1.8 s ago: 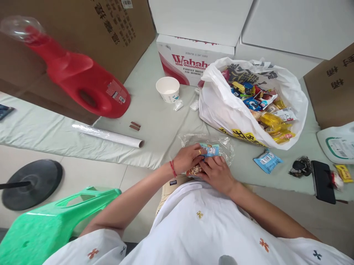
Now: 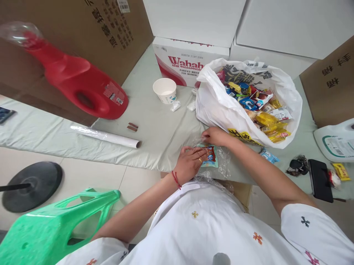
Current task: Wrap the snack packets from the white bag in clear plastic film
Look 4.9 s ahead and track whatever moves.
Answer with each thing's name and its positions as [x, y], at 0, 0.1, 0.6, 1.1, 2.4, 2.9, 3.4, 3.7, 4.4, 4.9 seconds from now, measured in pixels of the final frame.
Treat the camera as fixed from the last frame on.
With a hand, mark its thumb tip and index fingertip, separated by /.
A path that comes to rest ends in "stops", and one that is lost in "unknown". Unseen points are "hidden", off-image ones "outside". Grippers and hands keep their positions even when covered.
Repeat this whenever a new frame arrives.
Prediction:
light blue snack packet: [210, 158] [211, 157] [206, 153] hidden [201, 159] [212, 160] [214, 161] [213, 160] [207, 166] [207, 165]
red-brown snack packet: [207, 155] [207, 155] [200, 154] [200, 151] [200, 154] [207, 154] [208, 156] [206, 154] [203, 157] [200, 155]
clear plastic film sheet: [210, 156] [211, 157] [209, 157] [206, 156] [201, 161] [211, 163] [217, 162] [213, 161] [210, 169] [211, 162]
left hand: [204, 160]/[212, 157] [204, 159]/[213, 155] [198, 152]/[193, 145] [197, 144]/[196, 146] [172, 161]/[180, 161] [205, 162]/[212, 153] [209, 170]/[213, 158] [210, 169]/[212, 156] [201, 167]/[205, 166] [201, 155]/[200, 153]
right hand: [204, 140]/[204, 142] [204, 138]/[201, 140] [206, 151]/[204, 145] [202, 155]/[199, 149] [204, 160]/[198, 155] [221, 157]/[221, 143] [241, 156]/[236, 151] [215, 183]/[210, 177] [202, 157]/[201, 158] [202, 154]/[204, 156]

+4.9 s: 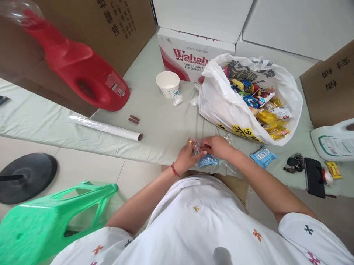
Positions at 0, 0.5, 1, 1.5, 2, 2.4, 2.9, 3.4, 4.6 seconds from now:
light blue snack packet: [208, 160] [203, 160] [212, 159] [214, 157] [212, 160] [213, 159] [213, 158] [210, 162] [213, 154]
red-brown snack packet: [200, 149] [198, 151] [209, 147] [211, 150] [212, 149] [212, 151] [210, 150] hidden [207, 148]
left hand: [203, 149]/[201, 147] [189, 147]/[190, 144] [208, 147]/[209, 145] [214, 160]/[213, 156] [209, 147]/[210, 145] [210, 146]/[211, 145] [210, 146]/[210, 145] [210, 147]/[210, 147] [206, 153]/[207, 158]
right hand: [203, 149]/[205, 151] [197, 152]/[200, 151] [212, 164]/[215, 154] [220, 156]/[220, 162] [215, 148]/[216, 151] [232, 140]/[230, 142] [229, 144]/[231, 145] [219, 146]/[216, 149] [204, 163]/[206, 150]

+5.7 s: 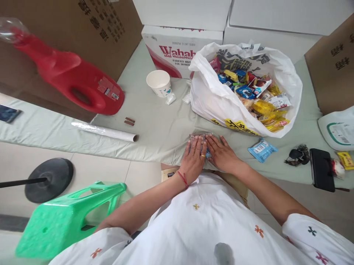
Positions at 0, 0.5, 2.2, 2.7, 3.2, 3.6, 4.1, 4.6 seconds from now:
light blue snack packet: [206, 149] [202, 136] [299, 64] stops
clear plastic film sheet: [204, 146] [202, 136] [299, 64] stops
clear plastic film sheet: [187, 97] [187, 97] [187, 97] [184, 123] [199, 150] [202, 154] [199, 145] [203, 146]
left hand: [203, 155]/[207, 142] [197, 147]/[203, 139] [180, 111]/[183, 106] [184, 122]/[182, 128] [193, 149]/[192, 155] [194, 149]/[192, 156] [193, 135]/[193, 149] unknown
right hand: [208, 156]/[203, 141] [216, 160]/[215, 127] unknown

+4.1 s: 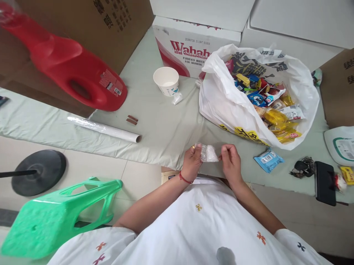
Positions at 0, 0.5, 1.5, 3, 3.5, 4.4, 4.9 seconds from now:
clear plastic film sheet: [209, 153] [211, 153] [206, 154] [220, 156] [218, 156] [216, 144] [222, 143]
right hand: [220, 148]/[218, 150] [233, 149]/[230, 149] [227, 157]/[226, 157] [211, 148]/[213, 151] [213, 149]/[214, 151] [235, 140]/[233, 144] [238, 133]/[239, 139]

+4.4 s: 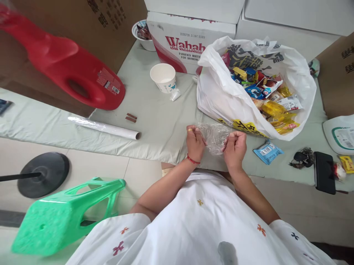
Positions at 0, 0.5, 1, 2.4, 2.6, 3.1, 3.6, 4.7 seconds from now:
clear plastic film sheet: [214, 137] [220, 136] [214, 143] [219, 142] [215, 143] [215, 142] [215, 145] [210, 144]
left hand: [198, 125]/[197, 131] [207, 133]/[213, 138] [205, 140]/[199, 150] [226, 150]/[219, 154] [222, 148]/[217, 152] [219, 144]/[219, 154] [215, 144]/[217, 154] [211, 140]/[214, 149]
right hand: [232, 132]/[231, 136] [235, 125]/[236, 131] [236, 125]/[235, 130] [214, 167]/[210, 166] [212, 170]/[209, 170] [217, 155]/[220, 157] [218, 155]/[218, 155] [223, 158]/[223, 158]

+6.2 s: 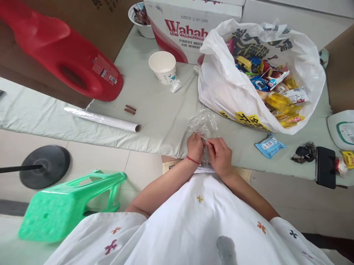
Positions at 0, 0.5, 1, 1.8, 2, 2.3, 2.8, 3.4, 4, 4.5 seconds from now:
clear plastic film sheet: [203, 131] [215, 148] [217, 150] [215, 151] [208, 149] [208, 150] [221, 150] [214, 140] [209, 139] [216, 142]
left hand: [200, 129]/[201, 137] [190, 132]/[190, 142] [188, 135]/[189, 144] unknown
right hand: [210, 142]/[207, 144] [245, 139]/[247, 144] [245, 152]/[247, 150] [246, 144]/[246, 141] [220, 163]/[220, 149] [223, 149]/[222, 150] unknown

